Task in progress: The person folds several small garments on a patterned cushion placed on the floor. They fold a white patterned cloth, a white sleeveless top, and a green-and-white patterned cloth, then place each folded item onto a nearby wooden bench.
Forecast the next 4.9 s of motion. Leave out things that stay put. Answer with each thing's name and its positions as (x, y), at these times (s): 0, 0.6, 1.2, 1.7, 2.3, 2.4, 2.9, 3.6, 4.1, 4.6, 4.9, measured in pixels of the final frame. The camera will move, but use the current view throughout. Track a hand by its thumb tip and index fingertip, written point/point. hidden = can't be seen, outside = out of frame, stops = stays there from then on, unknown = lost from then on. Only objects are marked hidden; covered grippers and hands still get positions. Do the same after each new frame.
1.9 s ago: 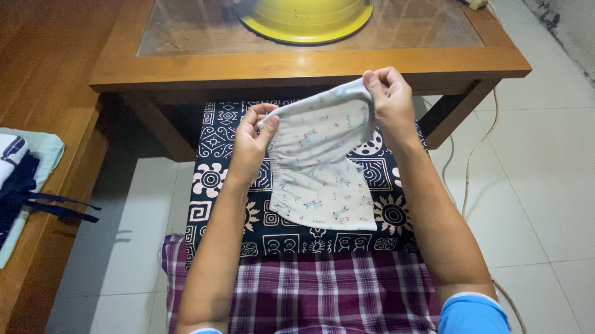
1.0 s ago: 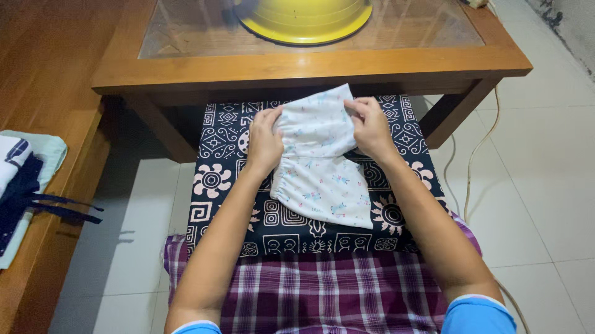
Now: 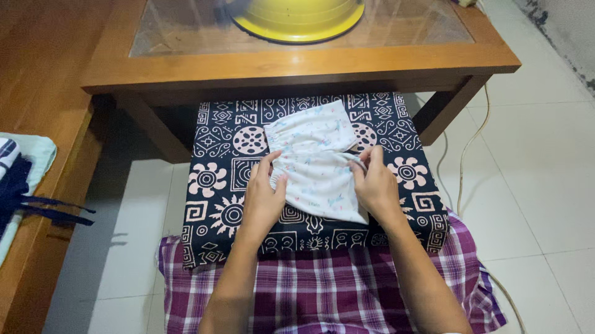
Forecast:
left hand: (284, 176)/(278, 152) (284, 180)/(280, 166) (284, 181)/(290, 164) (301, 188)/(294, 161) (304, 184)/(303, 160) (306, 186)/(299, 161) (293, 173)/(278, 150) (288, 179)/(275, 155) (310, 169)/(296, 150) (283, 182)/(263, 158) (304, 120)/(297, 109)
right hand: (351, 162)/(365, 156) (340, 223)/(349, 207) (331, 191)/(329, 172) (327, 185)/(336, 157) (309, 190)/(311, 162) (312, 190)/(316, 163) (338, 178)/(360, 153) (336, 180)/(353, 155) (310, 182)/(319, 152) (339, 175)/(362, 151) (309, 146)/(313, 115)

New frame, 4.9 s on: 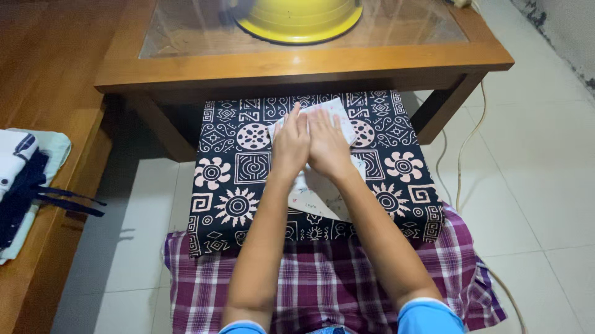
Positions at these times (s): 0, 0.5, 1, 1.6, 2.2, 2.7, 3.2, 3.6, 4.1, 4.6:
small white patterned shorts: (316, 158) (316, 156) (313, 158) (316, 160) (316, 159) (318, 157) (319, 161) (320, 182) (319, 184) (323, 186)
left hand: (302, 117)/(297, 106) (298, 131)/(287, 112) (309, 118)/(301, 104) (283, 124)/(269, 106) (293, 122)/(283, 104) (284, 118)/(281, 116) (283, 118)/(288, 113) (280, 176)/(291, 170) (289, 206)/(293, 200) (296, 163)/(291, 153)
right hand: (308, 143)/(312, 113) (324, 125)/(336, 107) (315, 139)/(308, 108) (339, 121)/(354, 105) (324, 122)/(333, 103) (328, 104)/(341, 99) (349, 118)/(354, 96) (361, 197)/(356, 187) (366, 217)/(359, 213) (340, 160)/(346, 149)

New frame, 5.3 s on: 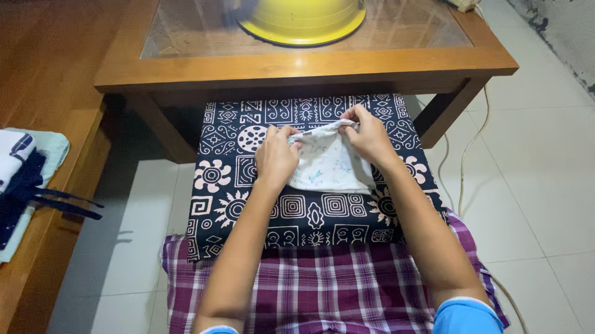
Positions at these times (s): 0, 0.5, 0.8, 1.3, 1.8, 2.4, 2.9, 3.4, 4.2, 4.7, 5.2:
left hand: (300, 145)/(295, 135) (302, 146)/(305, 134) (309, 155)/(306, 132) (303, 151)/(292, 125) (309, 157)/(304, 134) (313, 152)/(308, 131) (310, 156)/(301, 130) (315, 152)/(311, 132) (318, 153)/(314, 127) (308, 155)/(298, 130) (293, 139)/(290, 119)
right hand: (342, 128)/(345, 121) (326, 142)/(324, 124) (315, 156)/(319, 131) (343, 146)/(362, 123) (316, 153)/(326, 127) (332, 152)/(346, 128) (326, 155)/(342, 130) (317, 154)/(320, 129) (326, 153)/(335, 127) (336, 156)/(353, 130) (332, 135)/(324, 112)

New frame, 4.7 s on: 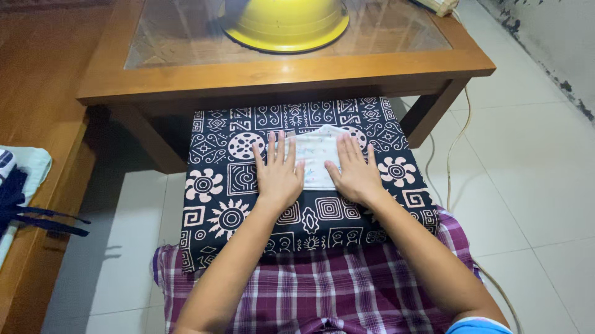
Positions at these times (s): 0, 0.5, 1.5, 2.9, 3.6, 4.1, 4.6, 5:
small white patterned shorts: (316, 159) (314, 163) (318, 172) (316, 173) (317, 166) (314, 171) stops
left hand: (300, 164)/(289, 139) (284, 149)/(281, 128) (290, 176)/(296, 168) (300, 184)/(299, 159) (312, 168)/(308, 143) (296, 176)/(283, 149) (306, 176)/(305, 154) (308, 180)/(313, 157)
right hand: (328, 164)/(343, 137) (323, 143)/(314, 121) (346, 181)/(341, 171) (308, 178)/(313, 153) (314, 169)/(316, 145) (329, 174)/(349, 150) (312, 174)/(319, 148) (333, 173)/(349, 150)

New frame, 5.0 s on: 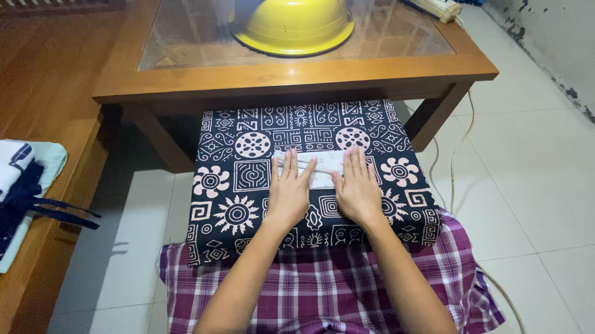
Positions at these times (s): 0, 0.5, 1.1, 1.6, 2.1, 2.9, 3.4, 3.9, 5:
small white patterned shorts: (320, 170) (321, 169) (325, 168) (354, 170) (334, 165) (327, 172) (322, 167) (330, 172) (330, 169)
left hand: (309, 178)/(315, 156) (305, 184)/(321, 161) (307, 185)/(320, 162) (333, 189)/(347, 167) (334, 198)/(338, 172) (323, 170)/(312, 156) (319, 172)/(321, 150) (319, 175)/(320, 150) (320, 170)/(323, 155)
right hand: (335, 172)/(351, 150) (341, 164)/(364, 159) (347, 157)/(364, 142) (376, 157)/(393, 144) (334, 160)/(350, 144) (343, 166)/(344, 156) (324, 175)/(328, 151) (338, 178)/(352, 155) (336, 173)/(350, 147)

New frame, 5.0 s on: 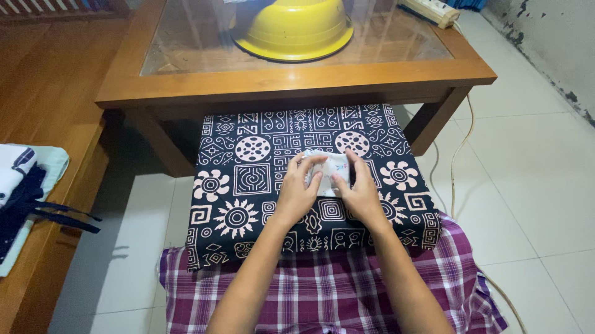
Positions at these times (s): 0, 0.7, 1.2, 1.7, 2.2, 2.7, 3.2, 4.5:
left hand: (320, 174)/(323, 160) (332, 163)/(342, 145) (322, 183)/(319, 158) (309, 184)/(300, 161) (320, 187)/(315, 161) (324, 204)/(317, 181) (320, 179)/(305, 158) (317, 192)/(315, 163)
right hand: (336, 177)/(350, 152) (336, 175)/(348, 161) (325, 175)/(325, 151) (332, 167)/(352, 142) (326, 178)/(339, 150) (330, 205)/(333, 170) (329, 173)/(333, 162) (315, 187)/(325, 160)

